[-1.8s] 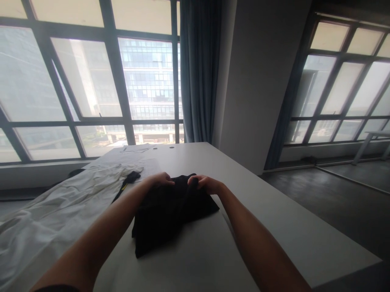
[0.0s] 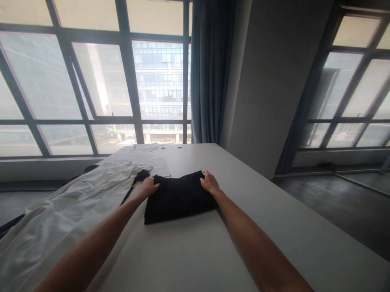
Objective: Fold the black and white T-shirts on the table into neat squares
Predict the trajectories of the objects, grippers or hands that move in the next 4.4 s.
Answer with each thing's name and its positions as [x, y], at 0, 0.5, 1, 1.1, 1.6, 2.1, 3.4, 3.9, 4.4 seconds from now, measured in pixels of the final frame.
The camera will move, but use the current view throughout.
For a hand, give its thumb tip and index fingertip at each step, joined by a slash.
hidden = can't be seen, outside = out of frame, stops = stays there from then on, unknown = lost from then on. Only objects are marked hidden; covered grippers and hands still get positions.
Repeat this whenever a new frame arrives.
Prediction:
plain black T-shirt: [180, 198] [181, 199] [180, 198] [183, 199] [181, 195] [181, 196] [218, 179] [239, 179] [246, 183]
right hand: [200, 177]/[201, 171] [185, 187]/[190, 180] [191, 184]/[198, 176] [188, 185]/[193, 177] [178, 198]/[178, 187] [177, 219]/[174, 196] [236, 171]/[242, 172] [258, 183]/[273, 185] [272, 190]/[288, 186]

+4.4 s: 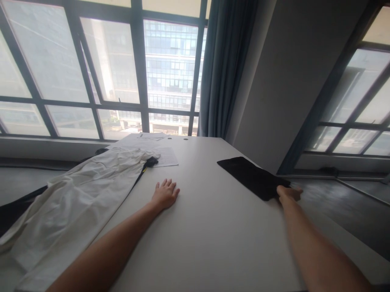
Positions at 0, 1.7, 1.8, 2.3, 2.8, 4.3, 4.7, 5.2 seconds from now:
white T-shirt: [82, 203] [93, 190] [99, 192] [115, 195] [156, 202] [190, 184] [190, 185] [192, 191]
sheet of paper: [166, 157] [166, 157] [166, 157] [166, 157] [166, 157] [177, 150] [141, 142] [141, 142]
left hand: [178, 189]/[176, 184] [156, 153]/[156, 155] [175, 159]/[176, 160] [191, 174]/[190, 176] [159, 174]/[158, 165] [174, 155]/[174, 156] [170, 152]/[167, 156] [175, 166]/[177, 160]
right hand: [277, 186]/[293, 184] [221, 171]/[220, 169] [212, 168]/[210, 170] [185, 171]/[184, 168] [217, 171]/[214, 172] [210, 169]/[209, 169] [210, 169]/[209, 169] [217, 168]/[218, 168]

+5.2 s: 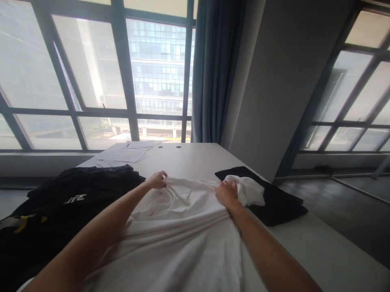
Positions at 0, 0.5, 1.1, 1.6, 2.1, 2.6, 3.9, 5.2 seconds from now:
white T-shirt: [186, 230] [179, 236] [177, 234] [177, 250] [170, 219] [172, 222] [182, 216] [180, 235]
left hand: [164, 186]/[167, 177] [142, 189]/[144, 185] [120, 175]/[125, 172] [114, 205]/[115, 197] [149, 177]/[146, 171] [146, 210]/[143, 200] [106, 260]/[102, 264] [114, 218]/[113, 213]
right hand: [216, 187]/[217, 186] [215, 188]/[224, 181] [237, 175]/[237, 176] [240, 186]/[241, 186] [196, 178]/[197, 170] [205, 209]/[206, 198] [248, 232]/[242, 219] [238, 209]/[242, 205]

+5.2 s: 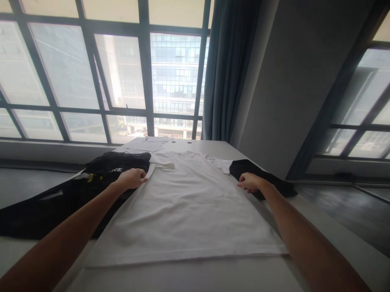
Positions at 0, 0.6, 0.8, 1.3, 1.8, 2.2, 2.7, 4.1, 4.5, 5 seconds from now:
white T-shirt: [189, 203] [184, 194] [183, 194] [184, 193] [185, 191] [185, 190] [184, 192] [184, 193] [184, 193] [191, 194]
left hand: [146, 180]/[144, 178] [167, 165]/[166, 165] [165, 164]/[163, 164] unknown
right hand: [236, 186]/[240, 184] [204, 173]/[204, 173] [204, 172]/[204, 174] [204, 173]/[204, 174] [204, 173]/[204, 174] [204, 172]/[204, 173] [204, 172]/[204, 173] [204, 172]/[204, 174] [205, 170]/[205, 172] [227, 166]/[233, 166]

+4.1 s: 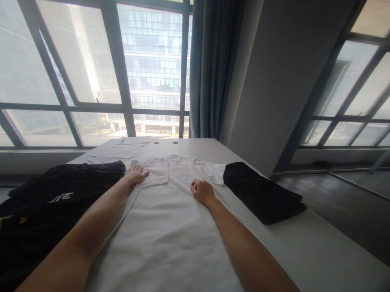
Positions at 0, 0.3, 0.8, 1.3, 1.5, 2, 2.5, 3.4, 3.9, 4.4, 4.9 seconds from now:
white T-shirt: [168, 214] [168, 215] [176, 215] [165, 217] [157, 217] [152, 220] [158, 218] [153, 223] [151, 222] stops
left hand: [148, 172]/[143, 167] [150, 174]/[146, 167] [146, 189]/[146, 181] [144, 183]/[145, 180] [141, 180]/[145, 178] [143, 182]/[144, 174] [148, 190]/[152, 182] [150, 193]/[152, 183] [149, 190]/[150, 182] [147, 190]/[150, 181] [146, 187]/[148, 185]
right hand: [192, 187]/[192, 187] [193, 184]/[193, 185] [220, 174]/[227, 173] [192, 146]/[193, 146] [166, 151]/[167, 151] [142, 173]/[146, 173] [176, 171]/[181, 167] [168, 165]/[173, 163] [145, 173]/[149, 167] [143, 168]/[148, 166] [143, 166]/[147, 166]

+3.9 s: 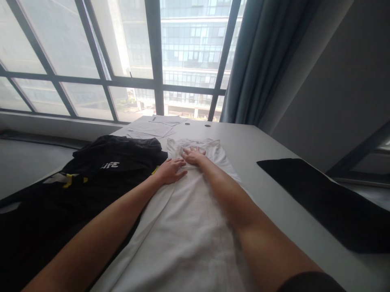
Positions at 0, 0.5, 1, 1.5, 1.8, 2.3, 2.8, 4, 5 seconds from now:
white T-shirt: [186, 204] [183, 204] [185, 204] [192, 205] [192, 205] [198, 200] [202, 185] [211, 185] [224, 187]
left hand: [187, 173]/[187, 165] [185, 173]/[186, 164] [184, 170]/[185, 168] [184, 168]/[186, 165] [185, 170]/[187, 167] [187, 172]/[188, 165] [188, 174]/[188, 166] [186, 195]/[178, 184] [200, 238]/[200, 225]
right hand: [181, 154]/[183, 149] [178, 149]/[182, 147] [179, 147]/[182, 147] [193, 160]/[195, 154] [193, 176]/[193, 165] unknown

